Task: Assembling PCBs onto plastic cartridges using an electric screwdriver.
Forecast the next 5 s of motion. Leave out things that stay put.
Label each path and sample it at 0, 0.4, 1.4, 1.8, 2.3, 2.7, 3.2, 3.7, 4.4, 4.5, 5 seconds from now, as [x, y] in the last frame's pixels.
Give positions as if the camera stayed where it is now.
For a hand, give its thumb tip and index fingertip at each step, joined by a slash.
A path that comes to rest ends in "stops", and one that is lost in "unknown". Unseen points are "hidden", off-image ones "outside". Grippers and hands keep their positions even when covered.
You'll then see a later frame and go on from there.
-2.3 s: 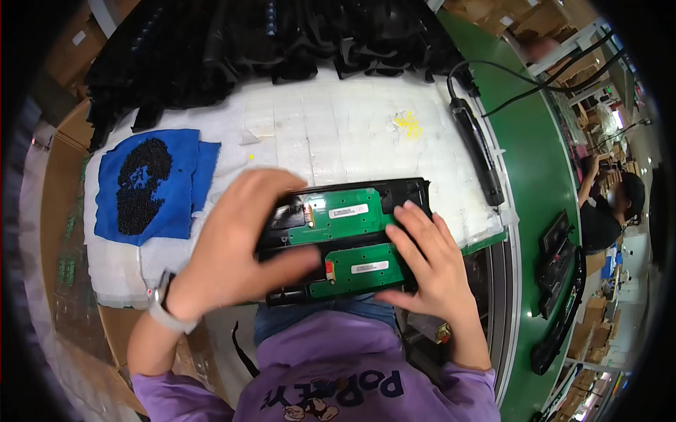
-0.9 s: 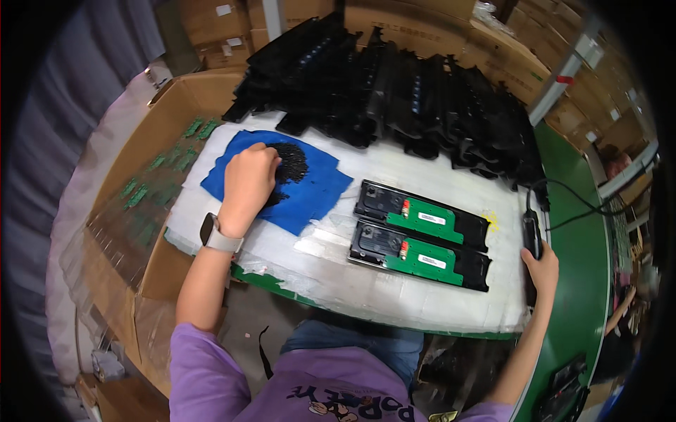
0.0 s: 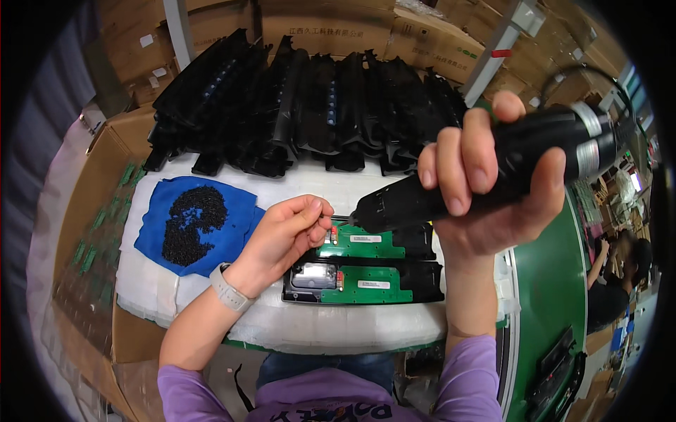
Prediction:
black electric screwdriver: [491, 167] [457, 158] [449, 164] [408, 147] [401, 147] [384, 140] [447, 148] [450, 159] [448, 168] [452, 165] [422, 158]
small black screws: [328, 217] [336, 222] [330, 231] hidden hidden hidden hidden [335, 216] [320, 228] hidden hidden
left hand: [319, 201]/[331, 210] [331, 221]/[336, 219] [339, 237]/[341, 229] [321, 208]/[330, 206] [320, 203]/[330, 204] [325, 209]/[330, 205] [324, 209]/[332, 204] [331, 220]/[333, 210] [342, 235]/[344, 224] [343, 238]/[346, 228] [325, 213]/[332, 209]
right hand: [571, 164]/[502, 91] [534, 156]/[463, 102] [516, 131]/[454, 100] [385, 144]/[369, 130] [376, 149]/[363, 131] [346, 147]/[352, 156] [444, 133]/[411, 117] [502, 128]/[463, 105] [506, 137]/[457, 106] [502, 131]/[458, 110] [377, 173]/[372, 157]

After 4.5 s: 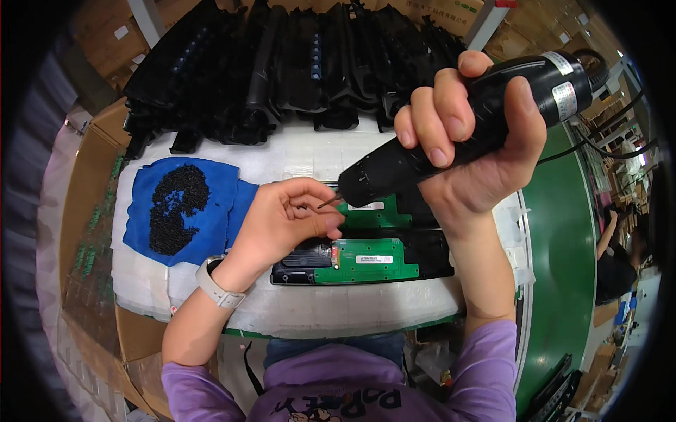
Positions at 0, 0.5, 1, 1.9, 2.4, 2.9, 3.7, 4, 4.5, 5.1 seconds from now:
black electric screwdriver: [467, 127] [434, 114] [413, 127] [457, 134] [464, 127] [428, 155] [479, 135] [472, 135] [470, 138] [449, 108]
left hand: [334, 214]/[337, 201] [311, 186]/[320, 181] [307, 178]/[318, 178] [324, 206]/[330, 196] [296, 173]/[306, 168] [290, 169]/[305, 172] [313, 179]/[319, 187] [326, 195]/[329, 196] [326, 199]/[333, 205] [295, 173]/[306, 164]
right hand: [530, 85]/[471, 52] [363, 139]/[358, 117] [328, 182]/[341, 152] [518, 83]/[469, 65] [406, 156]/[377, 118] [326, 233]/[336, 185] [529, 97]/[478, 73] [538, 98]/[477, 61] [540, 101]/[479, 64] [406, 96]/[398, 113]

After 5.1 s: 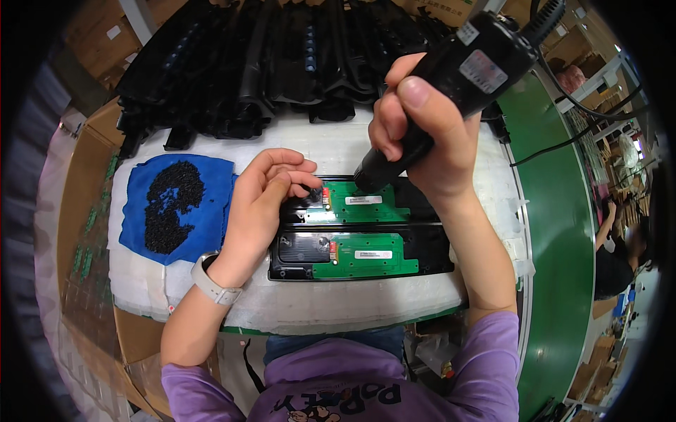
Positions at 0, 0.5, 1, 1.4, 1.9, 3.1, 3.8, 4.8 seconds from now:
black electric screwdriver: [449, 95] [442, 96] [439, 94] [442, 95] [438, 94] [438, 92] [434, 92] [477, 117]
left hand: [290, 165]/[300, 157] [293, 162]/[312, 172] [306, 174]/[316, 178] [300, 165]/[315, 178] [313, 176]/[319, 179] unknown
right hand: [404, 83]/[395, 101] [384, 93]/[384, 104] [383, 97]/[379, 98] [385, 97]/[378, 83] [374, 93]/[376, 104] [386, 92]/[384, 101] [374, 107]/[373, 107] [531, 69]/[485, 51]

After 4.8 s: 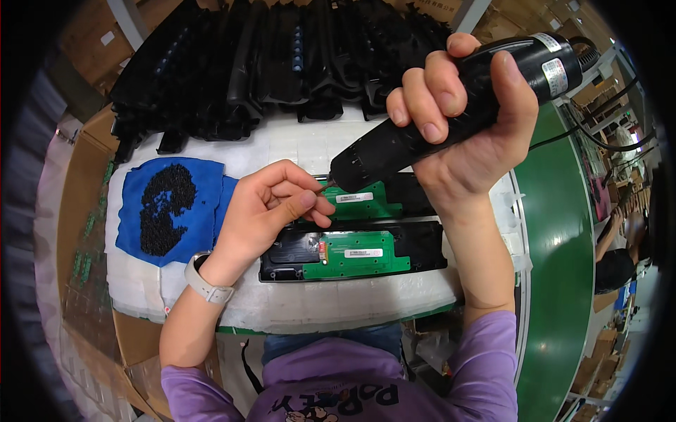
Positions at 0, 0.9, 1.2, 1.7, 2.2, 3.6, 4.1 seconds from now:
black electric screwdriver: [459, 109] [389, 132] [367, 154] [295, 188] [506, 123] [464, 118] [470, 112]
left hand: [312, 191]/[316, 189] [166, 213]/[149, 204] [159, 209]/[153, 211] [203, 183]/[200, 179] [299, 174]/[309, 162] [318, 211]/[322, 201] [282, 180]/[302, 179]
right hand: [516, 56]/[464, 41] [282, 196]/[290, 146] [273, 206]/[279, 165] [244, 258]/[239, 207] [535, 92]/[493, 53] [507, 64]/[457, 53] [486, 58]/[441, 56]

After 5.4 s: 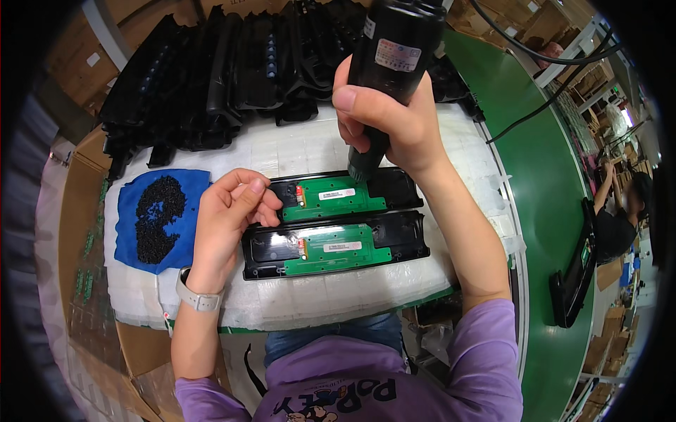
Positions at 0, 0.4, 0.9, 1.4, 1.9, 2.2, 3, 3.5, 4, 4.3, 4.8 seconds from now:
black electric screwdriver: [388, 79] [402, 86] [408, 87] [403, 97] [449, 154] [449, 159] [440, 158] [449, 135] [450, 139] [450, 139] [455, 144]
left hand: [260, 177]/[269, 185] [265, 182]/[273, 194] [276, 191]/[282, 188] [270, 185]/[278, 184] [306, 223]/[311, 217] [308, 233]/[313, 223] [312, 242]/[315, 227] [264, 194]/[278, 179] [258, 178]/[276, 182] [261, 182]/[281, 180] [266, 185]/[286, 194]
right hand: [336, 94]/[345, 104] [356, 99]/[354, 99] [361, 97]/[362, 97] [346, 116]/[356, 114] [516, 106]/[471, 82] [519, 111]/[469, 88] [506, 101]/[460, 86] [416, 129]/[387, 106] [377, 157]/[374, 121] [375, 160]/[373, 123] [358, 175]/[365, 135]

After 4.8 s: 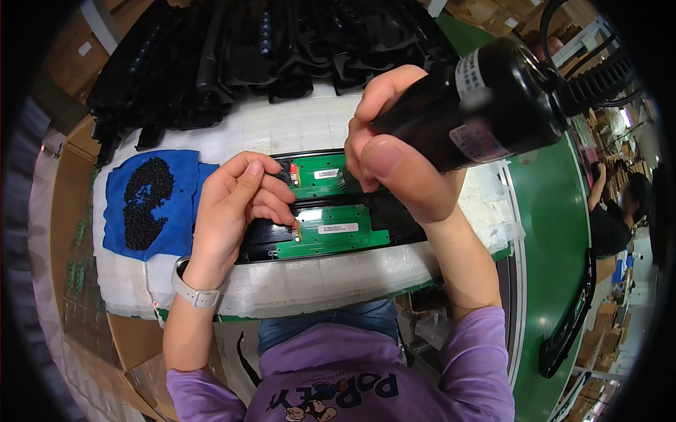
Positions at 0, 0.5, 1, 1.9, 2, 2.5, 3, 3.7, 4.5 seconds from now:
black electric screwdriver: [465, 116] [460, 111] [455, 107] [456, 102] [456, 102] [453, 97] [454, 105] [465, 131] [515, 140]
left hand: [258, 162]/[279, 172] [263, 165]/[279, 164] [267, 168]/[287, 165] [279, 175]/[288, 175] [282, 177]/[291, 176] [284, 179]/[294, 179] [284, 179]/[291, 177] [309, 218]/[312, 209] [166, 198]/[152, 182]
right hand: [360, 144]/[367, 104] [376, 135]/[372, 97] [387, 118]/[378, 87] [399, 106]/[380, 78] [392, 108]/[377, 80] [380, 108]/[375, 88] [359, 128]/[370, 107] [538, 110]/[471, 61] [507, 159]/[463, 98]

